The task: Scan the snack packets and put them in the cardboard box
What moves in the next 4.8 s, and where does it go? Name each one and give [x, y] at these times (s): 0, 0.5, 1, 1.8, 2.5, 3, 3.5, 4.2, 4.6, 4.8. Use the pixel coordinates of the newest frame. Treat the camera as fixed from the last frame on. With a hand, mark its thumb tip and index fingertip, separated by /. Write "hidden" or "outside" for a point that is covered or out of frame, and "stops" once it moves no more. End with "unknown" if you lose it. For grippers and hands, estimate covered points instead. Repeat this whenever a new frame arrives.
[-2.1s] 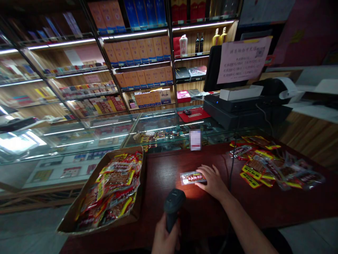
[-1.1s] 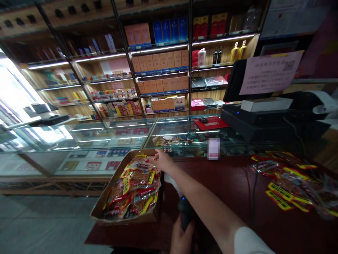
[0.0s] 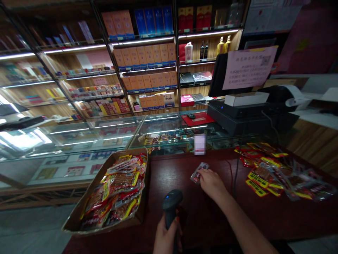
black handheld barcode scanner: [171, 205] [175, 208] [177, 207] [191, 210] [192, 208] [183, 207] [164, 206] stops
clear dark-red snack packet: [200, 173] [194, 183] [195, 182] [195, 182] [195, 182] [201, 179] [128, 160] [131, 157] stops
small red snack packet: hidden hidden hidden hidden hidden hidden hidden [237, 162] [207, 176] [192, 182]
left hand: [179, 214]/[177, 213] [182, 219]/[180, 222] [186, 218]/[183, 218] [198, 229]/[195, 226] [202, 223]/[198, 223] [192, 220]/[188, 219] [172, 213]/[172, 215] [173, 212]/[171, 211] stops
right hand: [201, 177]/[195, 172] [203, 185]/[198, 178] [202, 186]/[203, 179] [202, 186]/[204, 180] [203, 187]/[204, 180] [205, 181]/[207, 176] [132, 160]/[140, 154] [232, 161]/[246, 158] [194, 184]/[199, 179] [195, 185]/[191, 175]

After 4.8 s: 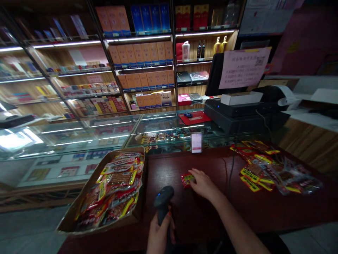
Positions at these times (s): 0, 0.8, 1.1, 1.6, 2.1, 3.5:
black handheld barcode scanner: [163, 202] [168, 201] [183, 202] [188, 206] [189, 206] [171, 204]
small red snack packet: [189, 180] [196, 169] [205, 167] [200, 170] [200, 171] [194, 173]
left hand: [171, 211]/[169, 209] [176, 210]/[174, 210] [191, 216]/[188, 216] [195, 222]/[194, 222] [196, 221]/[194, 222] [179, 213]/[178, 210]
right hand: [192, 183]/[188, 173] [201, 172]/[201, 169] [202, 172]/[201, 168] [201, 171]/[197, 172] [201, 172]/[197, 172] [194, 170]/[193, 167]

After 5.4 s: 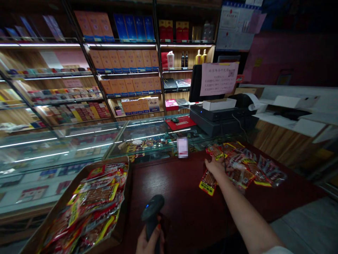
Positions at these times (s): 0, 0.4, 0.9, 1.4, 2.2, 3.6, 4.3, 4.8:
black handheld barcode scanner: [152, 213] [152, 214] [154, 215] [155, 217] [156, 220] [155, 218] [145, 220] [147, 218]
clear dark-red snack packet: hidden [217, 184] [196, 177] [175, 192] [175, 194] [176, 193] [112, 173] [111, 171]
yellow-ended spicy strip packet: [209, 181] [198, 181] [198, 181] [198, 181] [198, 181] [198, 181] [198, 181] [195, 184]
right hand: [207, 159]/[214, 155] [210, 164]/[213, 159] [196, 182]/[195, 176] [179, 195]/[174, 188] [180, 197]/[174, 190] [179, 196]/[175, 188] [122, 180]/[121, 171] [198, 182]/[198, 174]

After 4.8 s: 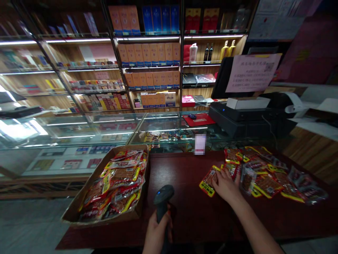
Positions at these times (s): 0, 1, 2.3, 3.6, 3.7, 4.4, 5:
black handheld barcode scanner: [163, 201] [181, 207] [163, 203] [164, 202] [164, 202] [181, 209] [169, 204]
yellow-ended spicy strip packet: [211, 181] [190, 187] [133, 158] [133, 164] stops
small red snack packet: hidden [231, 168] [231, 168] [199, 178] [196, 178] [194, 178] [174, 164]
left hand: [170, 210]/[168, 208] [189, 222]/[186, 220] [170, 211]/[169, 215] [170, 211]/[169, 209] [170, 211]/[169, 209] [184, 227]/[185, 224] [176, 213]/[174, 214]
right hand: [213, 179]/[214, 171] [202, 184]/[202, 175] [143, 158]/[146, 150] [200, 179]/[201, 167] [199, 176]/[198, 168] [197, 177]/[199, 169] [178, 162]/[181, 155]

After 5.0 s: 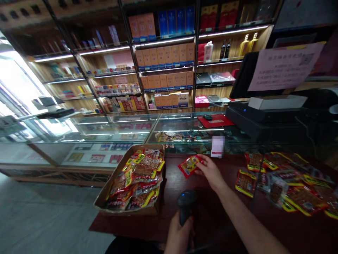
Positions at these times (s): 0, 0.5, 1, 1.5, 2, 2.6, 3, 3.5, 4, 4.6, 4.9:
black handheld barcode scanner: [186, 205] [183, 206] [187, 206] [188, 208] [188, 205] [193, 209] [199, 206] [199, 207] [197, 206] [195, 206] [197, 208]
small red snack packet: [190, 165] [153, 152] stops
yellow-ended spicy strip packet: [246, 183] [246, 183] [243, 180] [223, 178] [221, 176] [216, 178] [220, 175] [219, 174] [209, 182] [207, 188] [203, 185]
left hand: [194, 215]/[191, 215] [192, 216]/[190, 217] [195, 217]/[192, 216] [196, 217]/[192, 217] [195, 215]/[192, 216] [203, 223]/[198, 223] [209, 223]/[204, 217] [207, 223]/[203, 218] [207, 219]/[203, 217] [204, 218]/[199, 214] [207, 222]/[201, 224]
right hand: [195, 163]/[198, 157] [173, 159]/[173, 152] [243, 181]/[247, 170] [223, 180]/[219, 170] [223, 179]/[220, 170] [220, 175]/[216, 167] [225, 177]/[220, 164] [223, 177]/[220, 165] [216, 185]/[210, 182] [216, 194]/[212, 183] [215, 188]/[209, 179]

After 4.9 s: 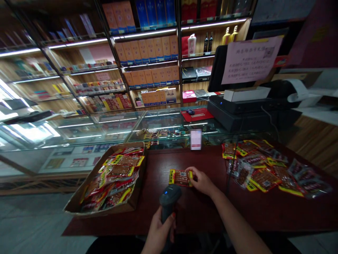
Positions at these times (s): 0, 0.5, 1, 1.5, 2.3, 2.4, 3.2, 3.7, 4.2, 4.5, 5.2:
black handheld barcode scanner: [170, 200] [173, 198] [163, 197] [162, 196] [164, 195] [166, 198] [172, 197] [160, 194] stops
yellow-ended spicy strip packet: [181, 178] [180, 175] [177, 164] [130, 152] [130, 152] [130, 152] [130, 152] [130, 152] hidden hidden hidden
yellow-ended spicy strip packet: [229, 151] [229, 151] [229, 151] [229, 151] [198, 169] [198, 171] [193, 175] [169, 166] [129, 152] stops
clear dark-red snack packet: hidden [232, 168] [232, 168] [232, 168] [232, 168] [232, 168] [232, 168] [232, 168] [232, 168] [226, 164] [187, 174]
left hand: [176, 212]/[173, 215] [180, 210]/[177, 213] [170, 205]/[171, 205] [167, 204]/[167, 204] [170, 204]/[170, 203] [172, 208]/[172, 208] [175, 210]/[174, 211] [166, 202]/[167, 203] [164, 203]/[165, 205] [164, 203]/[165, 202] [165, 202]/[166, 202]
right hand: [190, 180]/[185, 172] [190, 177]/[184, 169] [180, 167]/[178, 160] [146, 155]/[147, 149] [198, 178]/[201, 172] [200, 178]/[204, 171] [198, 183]/[193, 171] [170, 169]/[170, 158] [161, 156]/[164, 147] [216, 165]/[227, 161] [192, 180]/[194, 173]

